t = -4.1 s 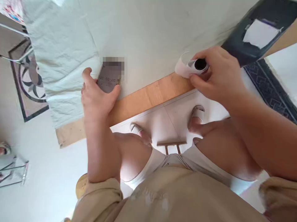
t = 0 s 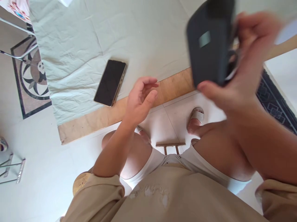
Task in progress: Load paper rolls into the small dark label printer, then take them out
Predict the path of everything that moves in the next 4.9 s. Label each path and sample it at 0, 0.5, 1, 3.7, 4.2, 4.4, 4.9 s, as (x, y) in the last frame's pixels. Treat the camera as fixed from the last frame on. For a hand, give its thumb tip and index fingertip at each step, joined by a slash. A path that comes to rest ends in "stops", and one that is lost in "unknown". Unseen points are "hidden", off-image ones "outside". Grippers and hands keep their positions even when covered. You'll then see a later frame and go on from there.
small dark label printer: (211, 43) (158, 80) (164, 83) (165, 83) (165, 82) (165, 83) (166, 84)
white paper roll with wide black core: (288, 32) (288, 32) (288, 32) hidden (243, 34) (205, 61) (190, 64)
white paper roll with narrow core: hidden (163, 95) (164, 100) (202, 49) stops
left hand: (156, 91)/(156, 83) (140, 68)/(153, 75) (143, 69)/(157, 77) (157, 78)/(158, 75) (157, 77)/(159, 79) (157, 77)/(160, 79) (161, 80)/(160, 79)
right hand: (185, 90)/(214, 39) (163, 95)/(162, 65) (167, 87)/(176, 58) unknown

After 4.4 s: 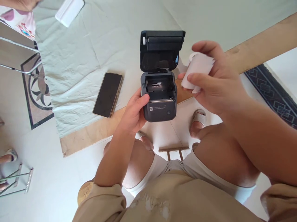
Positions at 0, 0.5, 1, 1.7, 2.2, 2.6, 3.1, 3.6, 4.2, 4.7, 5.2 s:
small dark label printer: (159, 94) (161, 95) (158, 95) (159, 94) (157, 93) (156, 93) (155, 93) (157, 92) (157, 93) (157, 94) (154, 90)
white paper roll with wide black core: (197, 72) (181, 78) (161, 93) (161, 111) (158, 113) (157, 111) (158, 110) (158, 107) (157, 90) (165, 90) (245, 28)
left hand: (150, 91)/(155, 89) (154, 94)/(155, 89) (151, 93)/(153, 90) (159, 107)/(152, 88) (154, 95)/(151, 81) (152, 94)/(150, 80) (135, 80)/(147, 83) (139, 81)/(151, 81) (141, 83)/(150, 80) (146, 86)/(152, 82) (135, 75)/(149, 76)
right hand: (179, 75)/(193, 47) (169, 90)/(178, 74) (172, 94)/(167, 103) (171, 87)/(174, 52) (160, 99)/(157, 73) (158, 98)/(156, 72) (160, 103)/(158, 71) (162, 97)/(166, 70) (164, 87)/(162, 88) (167, 99)/(165, 82) (213, 48)/(226, 32)

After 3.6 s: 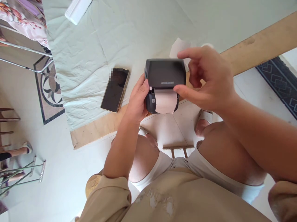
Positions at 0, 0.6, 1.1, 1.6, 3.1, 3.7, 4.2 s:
white paper roll with wide black core: (166, 101) (165, 84) (173, 83) (263, 15) (235, 37) stops
white paper roll with narrow core: (207, 48) (207, 48) (207, 48) (207, 48) (206, 57) (208, 44) (161, 79)
left hand: (147, 73)/(158, 75) (149, 76)/(158, 74) (155, 78)/(160, 76) (144, 68)/(156, 70) (142, 69)/(157, 73) (145, 71)/(155, 73) (148, 75)/(153, 75)
right hand: (170, 90)/(175, 62) (172, 80)/(170, 82) (175, 93)/(174, 74) (225, 38)/(241, 20) (197, 55)/(197, 52) (187, 65)/(191, 21) (170, 76)/(165, 82)

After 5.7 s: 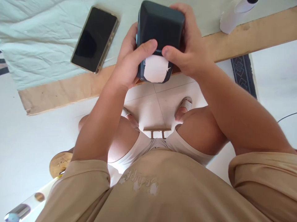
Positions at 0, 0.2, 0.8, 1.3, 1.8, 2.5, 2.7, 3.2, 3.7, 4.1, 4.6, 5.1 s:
small dark label printer: (159, 40) (160, 47) (156, 44) (156, 31) (155, 38) (154, 32) (152, 33) (151, 38) stops
white paper roll with wide black core: (237, 14) (237, 14) (237, 14) (237, 14) (237, 14) (237, 14) (237, 14) (237, 14) (237, 14) (237, 14) outside outside
white paper roll with narrow core: (156, 68) (159, 65) (156, 62) (158, 57) (154, 58) (152, 18) (154, 29) outside outside (191, 7) stops
left hand: (154, 27)/(151, 27) (150, 29)/(154, 8) (154, 27)/(152, 0) unknown
right hand: (167, 51)/(162, 7) (173, 50)/(168, 17) unknown

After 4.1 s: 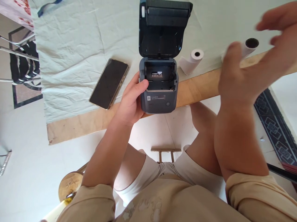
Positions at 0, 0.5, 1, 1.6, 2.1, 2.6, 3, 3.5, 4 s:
white paper roll with wide black core: (246, 48) (252, 41) (188, 54) (159, 79) (158, 87) (163, 102) (163, 106) stops
left hand: (151, 76)/(154, 72) (150, 74)/(149, 70) (153, 75)/(150, 71) (152, 77)/(154, 71) (163, 89)/(153, 74) (163, 98)/(150, 69) (159, 88)/(151, 74) (158, 86)/(152, 77) (156, 87)/(154, 74)
right hand: (230, 55)/(242, 28) (188, 67)/(195, 51) (171, 74)/(176, 32) (172, 73)/(161, 77) (158, 105)/(157, 105) (199, 67)/(195, 31) (162, 90)/(163, 58) (162, 90)/(166, 58) (159, 89)/(165, 58)

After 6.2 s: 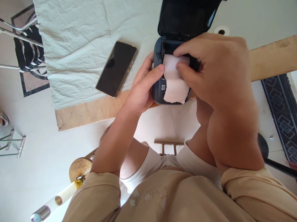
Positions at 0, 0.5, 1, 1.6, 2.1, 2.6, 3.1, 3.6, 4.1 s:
white paper roll with wide black core: (176, 68) (229, 41) (294, 9) (275, 12) (275, 12) (275, 12) (275, 12) (275, 12) hidden
white paper roll with narrow core: (221, 32) (221, 32) (221, 32) (221, 32) (212, 37) (202, 42) (189, 49) (181, 63) (177, 73)
left hand: (164, 59)/(169, 51) (164, 59)/(171, 53) (166, 56)/(171, 49) (166, 59)/(171, 56) (163, 59)/(168, 47) (164, 60)/(167, 43) (166, 60)/(167, 45) (169, 57)/(171, 42) (175, 79)/(168, 54)

